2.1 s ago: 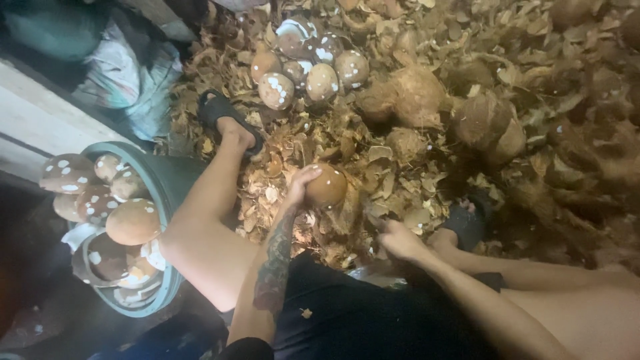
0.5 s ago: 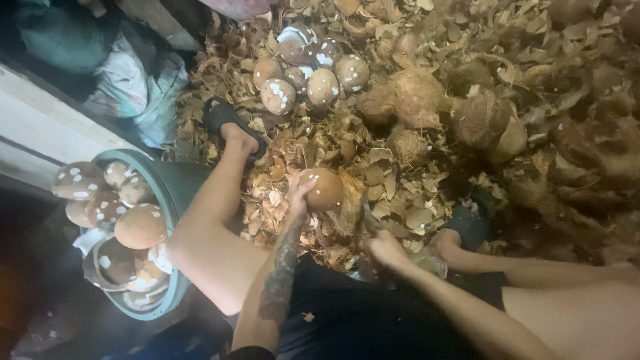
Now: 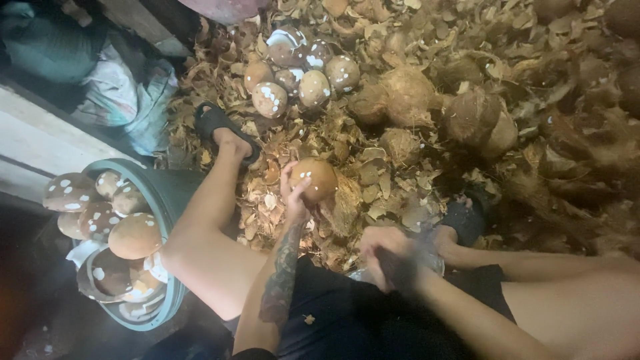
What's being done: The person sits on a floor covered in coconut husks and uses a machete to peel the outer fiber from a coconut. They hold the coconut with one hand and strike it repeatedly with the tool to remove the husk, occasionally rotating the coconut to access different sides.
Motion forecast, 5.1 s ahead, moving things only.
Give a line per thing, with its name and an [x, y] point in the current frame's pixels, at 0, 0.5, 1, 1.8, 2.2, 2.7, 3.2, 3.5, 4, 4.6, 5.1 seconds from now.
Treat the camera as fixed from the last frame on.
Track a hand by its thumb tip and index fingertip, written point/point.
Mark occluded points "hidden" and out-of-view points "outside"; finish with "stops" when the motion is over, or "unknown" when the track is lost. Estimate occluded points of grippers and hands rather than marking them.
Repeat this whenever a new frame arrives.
smooth orange-brown peeled coconut: [314, 180] [312, 188] [318, 185] [324, 183] [320, 186] [318, 167] [312, 52] [313, 50] [325, 51] stops
curved machete: [415, 262] [360, 194] [369, 209] [365, 199] [368, 187] [346, 149] [346, 149] [346, 149] [346, 149] [346, 149] [365, 170]
fibrous brown coconut: [471, 117] [471, 117] [471, 117] [471, 117] [471, 117] [471, 117] [471, 117] [471, 117] [471, 117] [480, 112] [383, 162]
left hand: [311, 178]/[296, 161] [297, 174]/[300, 171] [291, 175]/[307, 166] [313, 170]/[312, 159] [303, 159]/[311, 157] [308, 149]/[312, 145] [273, 129]/[278, 126] [271, 129]/[277, 129] [251, 145]/[248, 148] [326, 156]/[323, 148] [346, 176]/[336, 138]
right hand: [364, 264]/[366, 249] [373, 267]/[374, 268] [374, 256]/[372, 250] [374, 252]/[373, 233] [374, 223]/[383, 217] [341, 179]/[354, 155] [306, 79]/[317, 40] [314, 65]/[316, 37] [424, 90]/[426, 73] [460, 115]/[502, 99] [413, 147]/[389, 187]

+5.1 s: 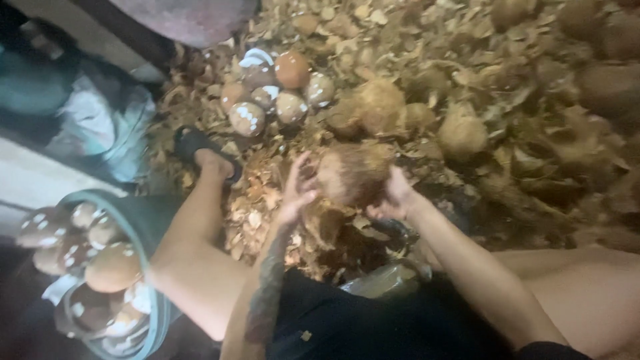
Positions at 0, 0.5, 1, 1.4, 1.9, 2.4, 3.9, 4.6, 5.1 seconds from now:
curved machete: [334, 184] [350, 195] [374, 175] [359, 250] [344, 232] [342, 240] [353, 177] stops
fibrous brown coconut: [354, 175] [302, 207] [302, 210] [304, 209] [302, 206] [301, 207] [300, 212] [320, 213] [315, 215]
left hand: [316, 193]/[304, 156] [284, 197]/[283, 191] [309, 209]/[289, 193] [316, 215]/[289, 190] [313, 213]/[290, 191] [311, 217]/[290, 191] [317, 226]/[292, 193] [338, 230]/[316, 192] [328, 236]/[313, 195]
right hand: [380, 158]/[362, 199] [375, 230]/[378, 204] [364, 255]/[370, 246] [365, 267]/[368, 274] [356, 274]/[363, 275] [360, 275]/[364, 274] [333, 204]/[344, 194] [330, 193]/[336, 197] [313, 207]/[317, 194]

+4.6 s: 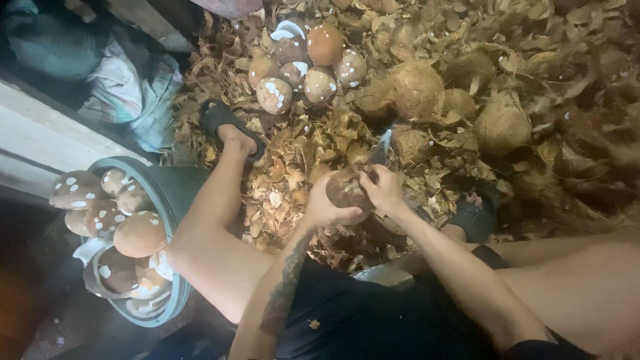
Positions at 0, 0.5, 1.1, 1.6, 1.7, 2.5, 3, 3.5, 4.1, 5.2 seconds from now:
fibrous brown coconut: [347, 194] [342, 196] [353, 185] [397, 195] [389, 205] [344, 187] [345, 184] [368, 204] [342, 198] [330, 189]
tuft of coconut husk fiber: hidden hidden [376, 133] [474, 133] [591, 126] hidden hidden hidden hidden hidden
left hand: [365, 213]/[345, 173] [354, 218]/[341, 175] [359, 203]/[342, 158] [395, 204]/[393, 165] [383, 209]/[390, 172] [358, 192]/[333, 163] [362, 208]/[343, 168] [374, 227]/[364, 179] [358, 210]/[338, 174] [331, 180]/[317, 162]
right hand: [358, 175]/[364, 180] [341, 187]/[346, 174] [351, 170]/[353, 163] [468, 135]/[462, 139] [555, 133]/[558, 130] [417, 171]/[417, 155] [352, 180]/[343, 168] [376, 144]/[375, 153] [391, 137]/[403, 140] [455, 169]/[463, 168]

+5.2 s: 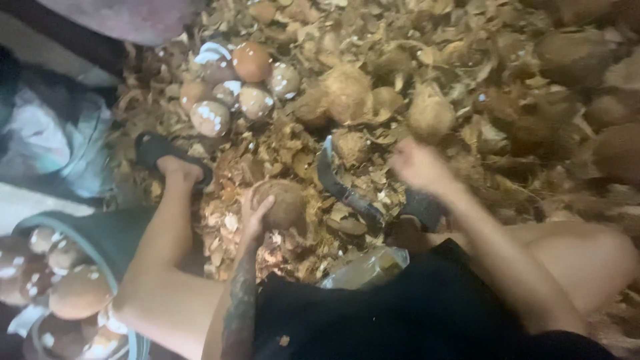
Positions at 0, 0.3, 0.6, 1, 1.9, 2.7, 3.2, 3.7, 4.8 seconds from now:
curved machete: [337, 187] [322, 188] [279, 190] [300, 281] [249, 246] [345, 286] [283, 250] [332, 305] [279, 214]
left hand: [278, 196]/[262, 180] [262, 197]/[255, 186] [262, 194]/[260, 188] [261, 193]/[262, 190] [263, 196]/[260, 191] [263, 193]/[261, 191] [270, 190]/[264, 188] [265, 196]/[262, 193] [272, 202]/[268, 189]
right hand: [392, 164]/[400, 162] [349, 210]/[353, 190] [337, 222]/[335, 212] [326, 267]/[332, 275] [312, 285]/[317, 289] [331, 284]/[330, 286] [315, 273]/[317, 268] [327, 272]/[331, 258] [331, 270]/[330, 264]

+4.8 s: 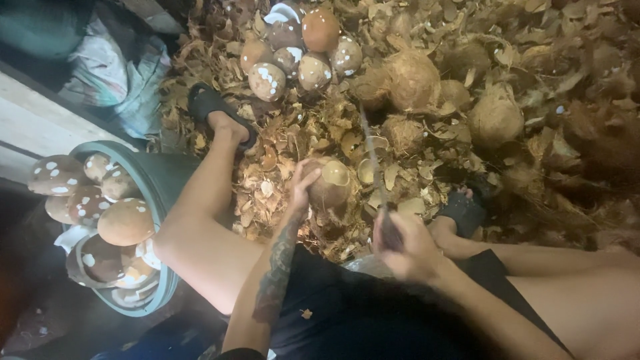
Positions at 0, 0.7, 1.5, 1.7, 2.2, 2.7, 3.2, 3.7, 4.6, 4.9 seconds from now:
curved machete: [375, 170] [373, 170] [361, 202] [403, 196] [366, 199] [365, 210] [453, 262] [375, 193] [350, 204] [354, 205]
left hand: [319, 170]/[316, 157] [316, 171]/[312, 157] [321, 167]/[318, 154] [309, 159]/[315, 154] [309, 165]/[311, 155] [321, 165]/[316, 155] [319, 163]/[317, 156] [331, 168]/[325, 154] [328, 171]/[318, 158] [340, 182]/[318, 152]
right hand: [374, 248]/[374, 241] [366, 245]/[368, 244] [360, 262]/[365, 263] [377, 297]/[385, 284] [374, 239]/[369, 238] [369, 248]/[372, 240] [373, 261]/[375, 242] [367, 248]/[378, 255] [353, 252]/[361, 252] [354, 241]/[364, 227]

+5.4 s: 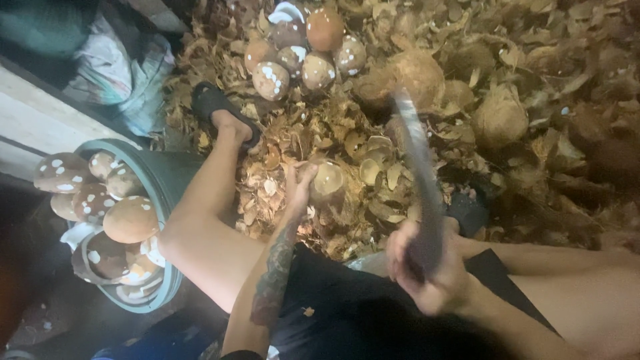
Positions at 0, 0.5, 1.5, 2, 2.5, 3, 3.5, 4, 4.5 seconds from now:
curved machete: [422, 175] [352, 212] [366, 209] [469, 266] [370, 196] [405, 260] [377, 196] [352, 202] [356, 175]
left hand: [316, 167]/[309, 164] [322, 168]/[308, 161] [319, 176]/[310, 163] [314, 169]/[314, 161] [325, 173]/[323, 158] [314, 164]/[319, 160] [311, 167]/[315, 157] [310, 169]/[314, 160] [311, 164]/[314, 162]
right hand: [388, 265]/[396, 268] [353, 253]/[355, 254] [372, 248]/[370, 243] [389, 269]/[396, 266] [370, 241]/[373, 246] [370, 277]/[370, 271] [372, 242]/[371, 239] [362, 252]/[368, 246] [363, 269]/[369, 267]

